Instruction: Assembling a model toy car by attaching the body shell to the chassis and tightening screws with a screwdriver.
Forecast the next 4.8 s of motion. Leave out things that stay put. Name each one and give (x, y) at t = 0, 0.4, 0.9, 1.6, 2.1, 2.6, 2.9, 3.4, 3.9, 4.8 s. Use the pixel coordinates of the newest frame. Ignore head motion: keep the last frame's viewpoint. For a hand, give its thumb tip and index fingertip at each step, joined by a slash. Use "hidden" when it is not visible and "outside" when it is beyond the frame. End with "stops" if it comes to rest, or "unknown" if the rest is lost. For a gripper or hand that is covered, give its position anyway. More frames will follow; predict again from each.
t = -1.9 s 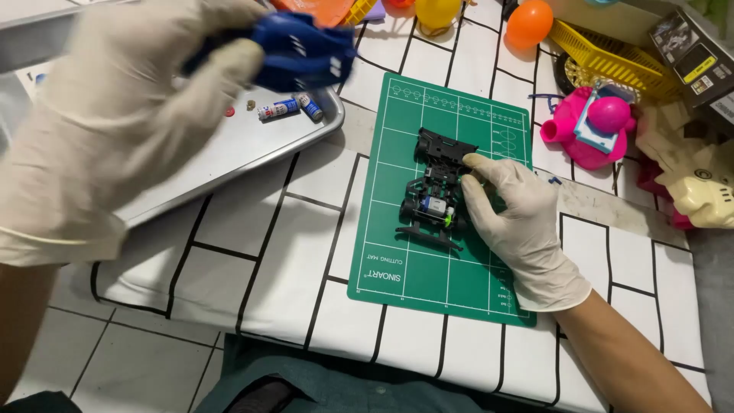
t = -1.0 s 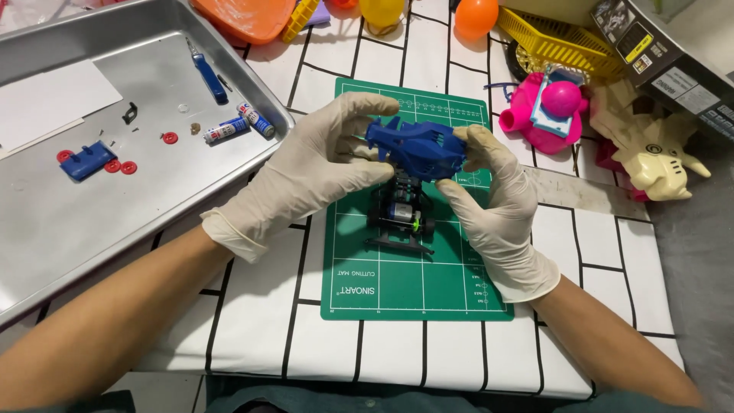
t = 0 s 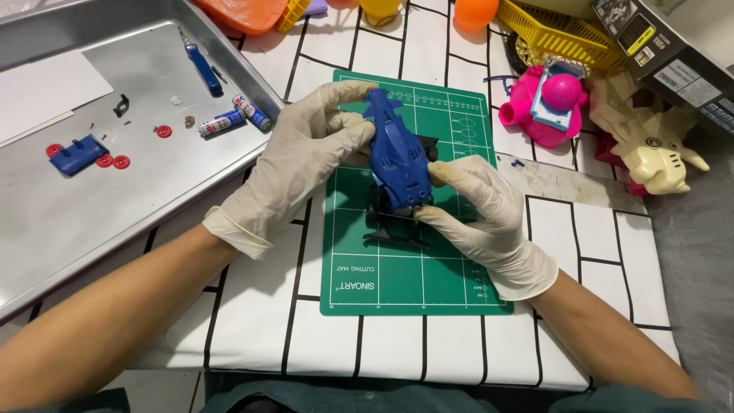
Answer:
blue car body shell: (397, 155) (397, 171) (395, 183) (452, 144) (426, 155) (408, 172) (402, 178) (402, 180) (403, 170) (409, 168)
black car chassis with wheels: (396, 220) (396, 220) (396, 220) (400, 190) (395, 195) (391, 200) (381, 199) (382, 197) (395, 197) (411, 178)
left hand: (374, 126)/(377, 92) (385, 140)/(385, 106) (388, 152)/(392, 118) (400, 228)/(394, 120) (397, 236)/(390, 130) (394, 237)/(388, 135) (394, 240)/(388, 135) (396, 227)/(391, 130) (412, 189)/(392, 130) (420, 184)/(423, 178)
right hand: (415, 208)/(435, 167) (406, 223)/(415, 188) (402, 232)/(412, 188) (481, 162)/(463, 131) (449, 176)/(441, 145) (425, 199)/(430, 167) (415, 216)/(424, 180) (415, 224)/(422, 185) (416, 220)/(421, 182) (423, 210)/(431, 177)

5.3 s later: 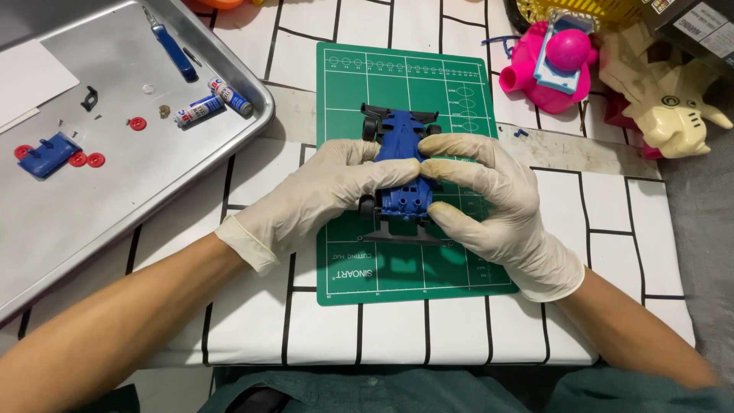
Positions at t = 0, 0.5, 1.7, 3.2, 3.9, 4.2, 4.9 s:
blue car body shell: (403, 158) (399, 157) (414, 167) (437, 222) (403, 154) (398, 150) (397, 149)
black car chassis with wheels: (401, 172) (397, 174) (418, 146) (451, 197) (399, 163) stops
left hand: (417, 166)/(414, 180) (419, 165)/(401, 185) (410, 202)/(415, 143) (446, 265)/(456, 201) (411, 162)/(415, 157) (405, 156)/(407, 156) (409, 171)/(414, 151)
right hand: (430, 199)/(430, 167) (426, 210)/(427, 162) (489, 167)/(524, 116) (465, 215)/(509, 132) (430, 210)/(451, 89) (414, 214)/(449, 90) (409, 213)/(418, 122)

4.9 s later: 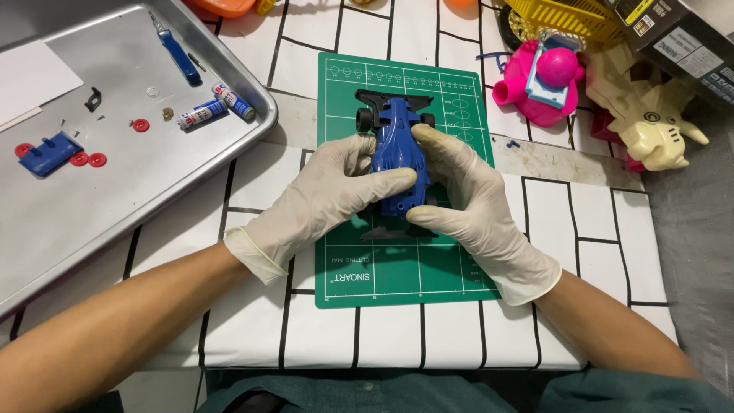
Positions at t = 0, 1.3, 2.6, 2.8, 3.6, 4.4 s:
blue car body shell: (398, 156) (368, 78) (354, 112) (349, 113) (352, 114) (354, 117)
black car chassis with wheels: (396, 165) (353, 79) (353, 122) stops
small black clip: (93, 99) (93, 99) (369, 158) (416, 168) (403, 161) (403, 160)
left hand: (411, 176)/(413, 159) (363, 135)/(374, 121) (382, 117)/(357, 112) (378, 117)/(365, 109) (377, 115)/(359, 99) (378, 131)/(369, 103)
right hand: (409, 217)/(418, 130) (320, 156)/(302, 143) (400, 144)/(393, 138) (414, 165)/(417, 166) (405, 156)/(411, 161) (402, 159)/(413, 161)

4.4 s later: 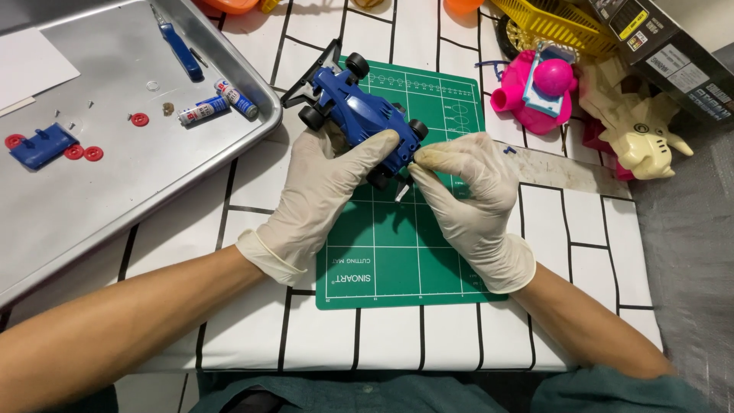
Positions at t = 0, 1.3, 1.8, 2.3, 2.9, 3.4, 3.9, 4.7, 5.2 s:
blue car body shell: (365, 117) (367, 108) (372, 114) (374, 113) (376, 115) (382, 122) (377, 114) stops
black car chassis with wheels: (360, 124) (363, 115) (367, 119) (369, 119) (371, 121) (376, 126) (372, 120) (373, 117) (380, 119)
small black clip: (412, 162) (420, 153) hidden hidden hidden hidden hidden (432, 153) (443, 159)
left hand: (391, 132)/(379, 104) (391, 125)/(369, 97) (395, 133)/(372, 96) (396, 132)/(376, 101) (403, 138)/(377, 102) (414, 155)/(381, 114) (404, 140)/(377, 98) (395, 127)/(393, 110) (397, 126)/(395, 108)
right hand: (410, 161)/(422, 162) (424, 157)/(428, 146) (416, 166)/(431, 150) (414, 166)/(427, 155) (415, 165)/(426, 152) (422, 161)/(425, 154) (426, 159)/(436, 149) (419, 171)/(437, 148) (418, 171)/(437, 152)

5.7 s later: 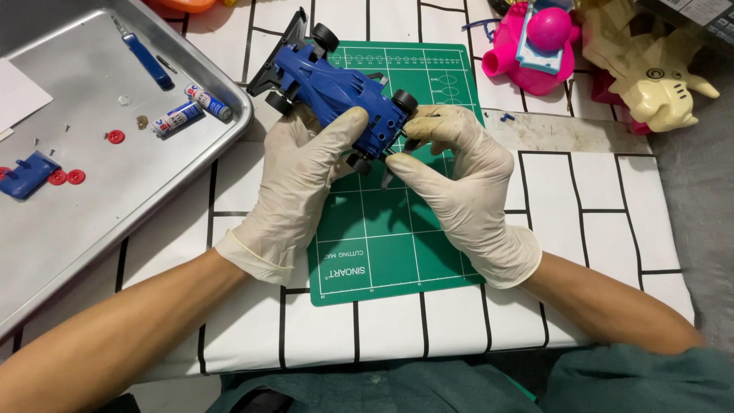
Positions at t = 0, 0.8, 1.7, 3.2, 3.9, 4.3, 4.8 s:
blue car body shell: (341, 98) (345, 94) (371, 119) (374, 136) stops
black car chassis with wheels: (337, 104) (345, 105) (371, 126) (375, 142) stops
blue rear spoiler: (28, 176) (28, 176) (28, 176) hidden (54, 177) (58, 157) (368, 140)
left hand: (357, 110)/(359, 93) (349, 98)/(354, 94) (372, 142)/(380, 114) (29, 171)/(39, 114) (16, 159)/(70, 146) (12, 147)/(70, 129) (371, 83)/(380, 62)
right hand: (391, 156)/(411, 132) (450, 114)/(452, 83) (405, 135)/(397, 124) (431, 124)/(421, 113) (430, 128)/(420, 120) (431, 127)/(423, 118) (439, 157)/(438, 128)

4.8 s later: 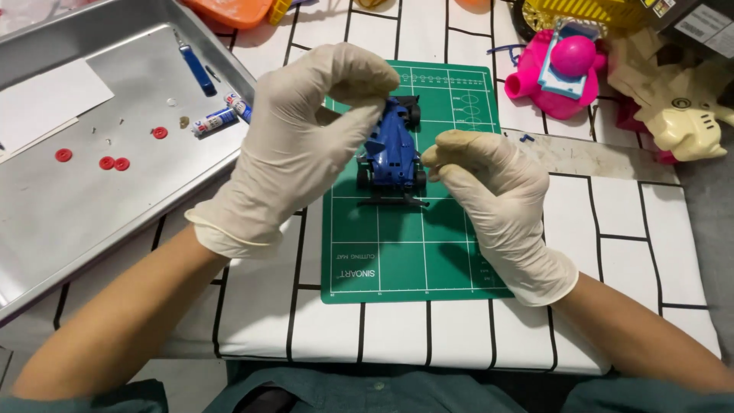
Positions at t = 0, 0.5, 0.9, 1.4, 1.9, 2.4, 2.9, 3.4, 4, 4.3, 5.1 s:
blue rear spoiler: (373, 146) (415, 172) (405, 182) (398, 149) (386, 165) stops
left hand: (382, 97)/(390, 78) (420, 146)/(431, 135) (426, 159)/(429, 144) (387, 137)/(401, 125) (384, 163)/(388, 157) (382, 176)/(386, 163) (375, 175)/(386, 154) (375, 175)/(384, 161) (380, 177)/(384, 168) (383, 174)/(386, 164) (380, 170)/(386, 156)
right hand: (444, 169)/(444, 142) (422, 190)/(444, 159) (424, 180)/(431, 167) (421, 161)/(428, 153) (408, 174)/(405, 163) (408, 173)/(403, 166) (408, 174)/(400, 171) (409, 174)/(399, 168) (408, 174)/(399, 174) (407, 173)/(399, 171) (416, 165)/(400, 170)

